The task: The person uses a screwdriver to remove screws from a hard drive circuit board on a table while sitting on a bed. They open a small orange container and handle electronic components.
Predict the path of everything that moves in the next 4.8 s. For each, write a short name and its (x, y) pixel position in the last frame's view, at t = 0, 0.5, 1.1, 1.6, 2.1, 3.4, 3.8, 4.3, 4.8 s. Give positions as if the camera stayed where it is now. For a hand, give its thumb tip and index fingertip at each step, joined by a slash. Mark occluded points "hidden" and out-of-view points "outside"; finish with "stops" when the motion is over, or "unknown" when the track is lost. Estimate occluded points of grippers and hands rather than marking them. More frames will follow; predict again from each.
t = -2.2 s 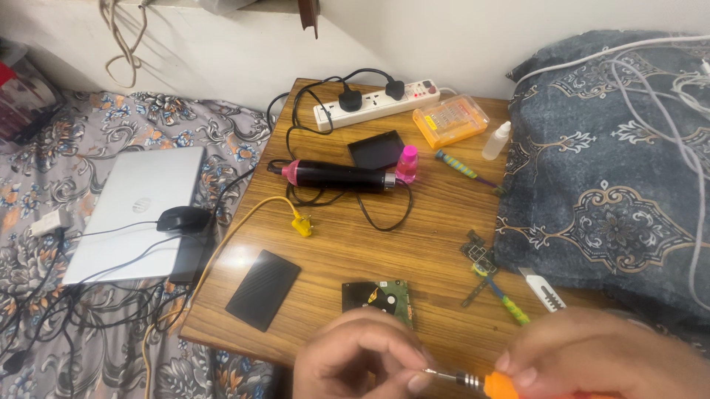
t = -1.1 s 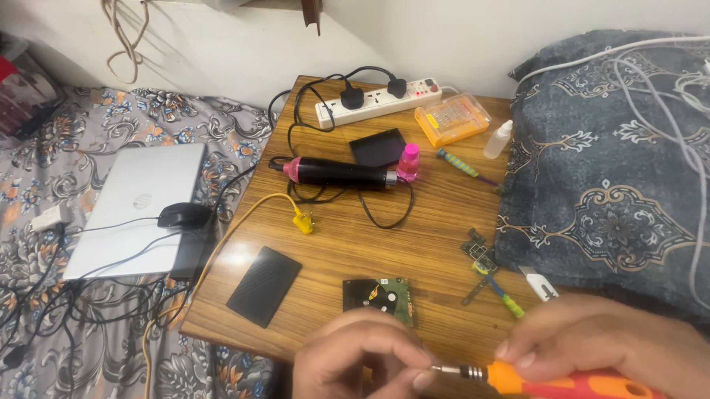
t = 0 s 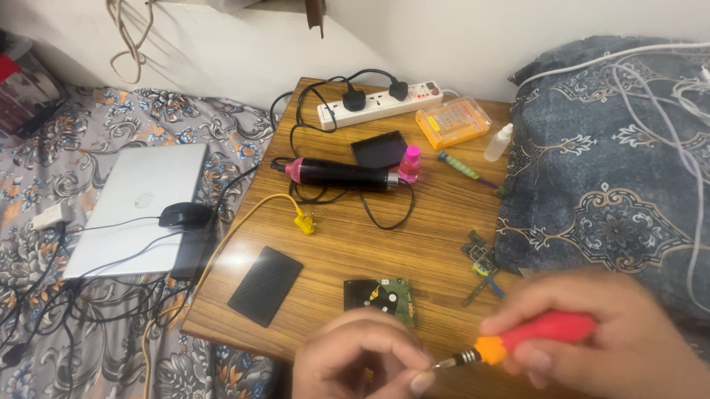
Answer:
red and orange screwdriver: (519, 339) (460, 336) (473, 350) (514, 353) (505, 383) (507, 382) (519, 381) (515, 389) (512, 325)
left hand: (427, 369)/(415, 356) (429, 372)/(414, 357) (428, 378)/(413, 360) (425, 382)/(412, 366) (429, 378)/(416, 368) (431, 374)/(417, 363) (430, 371)/(415, 358) (429, 377)/(418, 367) (414, 326)/(418, 314)
right hand: (522, 360)/(502, 326) (470, 340)/(447, 342) (479, 370)/(465, 349) (513, 375)/(498, 340) outside/(505, 370) outside/(498, 373) outside/(502, 381) outside/(494, 361) (497, 345)/(494, 312)

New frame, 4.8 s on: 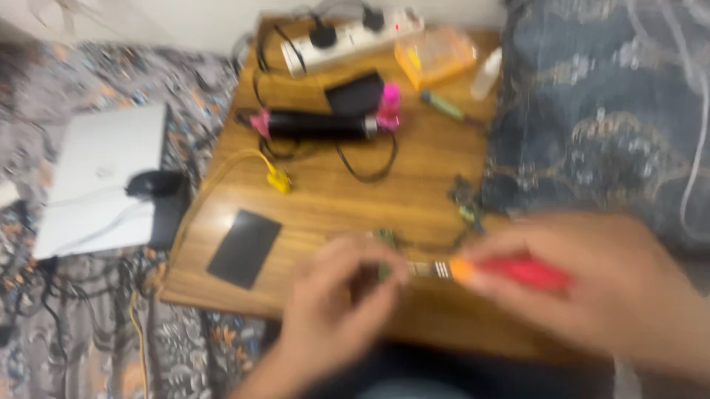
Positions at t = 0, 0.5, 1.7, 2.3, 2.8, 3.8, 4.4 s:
red and orange screwdriver: (494, 272) (428, 215) (412, 231) stops
hard drive with green circuit board: (372, 272) (372, 272) (372, 272) (372, 272) (372, 272) (339, 263) (349, 254)
left hand: (394, 280)/(397, 268) (382, 235)/(377, 230) (387, 242)/(389, 232) (389, 244)/(383, 238) (366, 256)/(355, 246) (372, 301)/(364, 275) (373, 299)/(364, 274)
right hand: (480, 293)/(477, 260) (420, 224)/(417, 205) (402, 233)/(401, 234) (403, 242)/(402, 239) (399, 294)/(399, 285) (392, 302)/(397, 292) (396, 301)/(395, 290)

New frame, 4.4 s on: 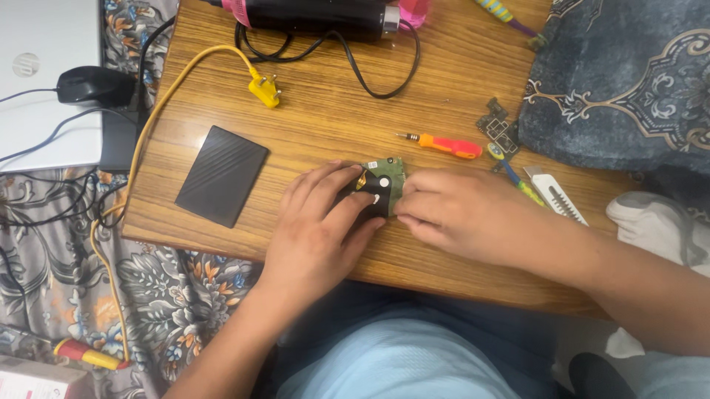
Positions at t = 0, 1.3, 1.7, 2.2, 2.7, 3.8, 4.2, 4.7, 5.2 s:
red and orange screwdriver: (443, 144) (443, 144) (435, 141) (445, 141) (458, 133) (439, 201) stops
left hand: (377, 224)/(369, 197) (392, 219)/(384, 200) (392, 220)/(386, 201) (392, 219)/(393, 207) (389, 218)/(388, 210) stops
right hand: (405, 228)/(404, 215) (410, 219)/(406, 210) (458, 164)/(453, 147) (462, 157)/(457, 130) (470, 150)/(466, 124) (445, 216)/(433, 189) stops

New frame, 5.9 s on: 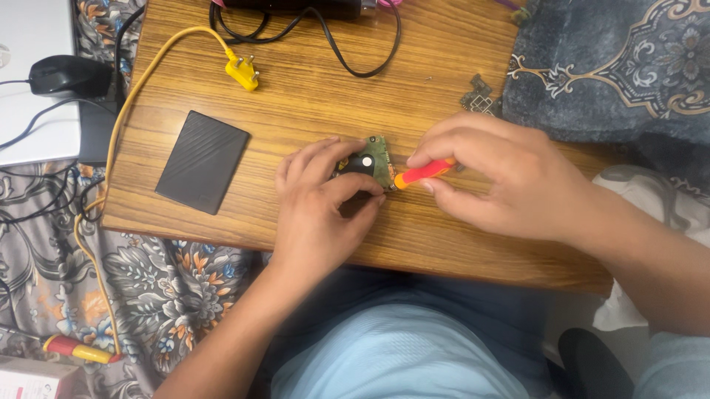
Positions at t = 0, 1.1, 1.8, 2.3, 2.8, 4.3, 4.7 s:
red and orange screwdriver: (423, 172) (428, 170) (435, 161) (437, 164) (438, 164) (446, 153) (446, 148)
right hand: (430, 189)/(418, 162) (436, 189)/(421, 158) (442, 176)/(432, 149) (441, 180)/(430, 151) (443, 180)/(433, 152) (453, 170)/(444, 142) (455, 166)/(446, 135)

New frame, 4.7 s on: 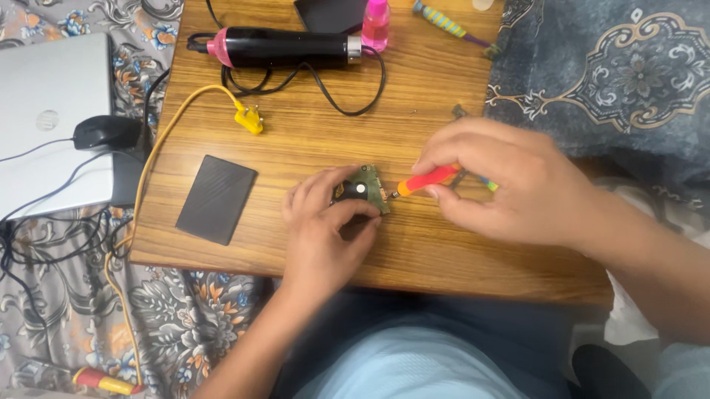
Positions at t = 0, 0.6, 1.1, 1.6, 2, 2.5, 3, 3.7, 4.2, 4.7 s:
red and orange screwdriver: (425, 181) (418, 189) (405, 201) (403, 204) (403, 204) (405, 207) (398, 212) (387, 216) (391, 199) (395, 185)
right hand: (435, 195)/(422, 169) (427, 206)/(414, 180) (412, 214)/(400, 194) (413, 216)/(400, 196) (415, 217)/(399, 197) (413, 220)/(398, 199) (403, 227)/(391, 206) (383, 237)/(376, 206) (387, 222)/(376, 192) (390, 210)/(386, 171)

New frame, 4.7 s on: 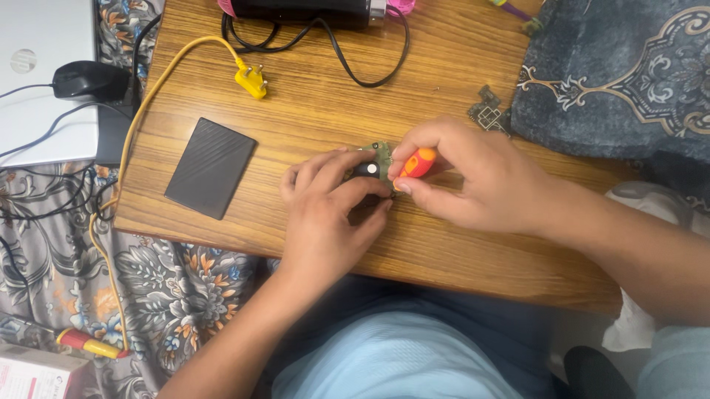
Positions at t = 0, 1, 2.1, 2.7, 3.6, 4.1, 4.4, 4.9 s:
red and orange screwdriver: (416, 165) (412, 169) (405, 184) (398, 194) (409, 186) (412, 186) (401, 192) (398, 188)
hard drive with green circuit board: (369, 168) (368, 168) (364, 167) (370, 153) (369, 166) (369, 166) (366, 163) (363, 162)
right hand: (407, 192)/(408, 148) (401, 195)/(390, 154) (401, 201)/(379, 173) (401, 206)/(363, 167) (405, 210)/(393, 179) (404, 211)/(399, 176) (403, 206)/(379, 184) (396, 207)/(374, 176)

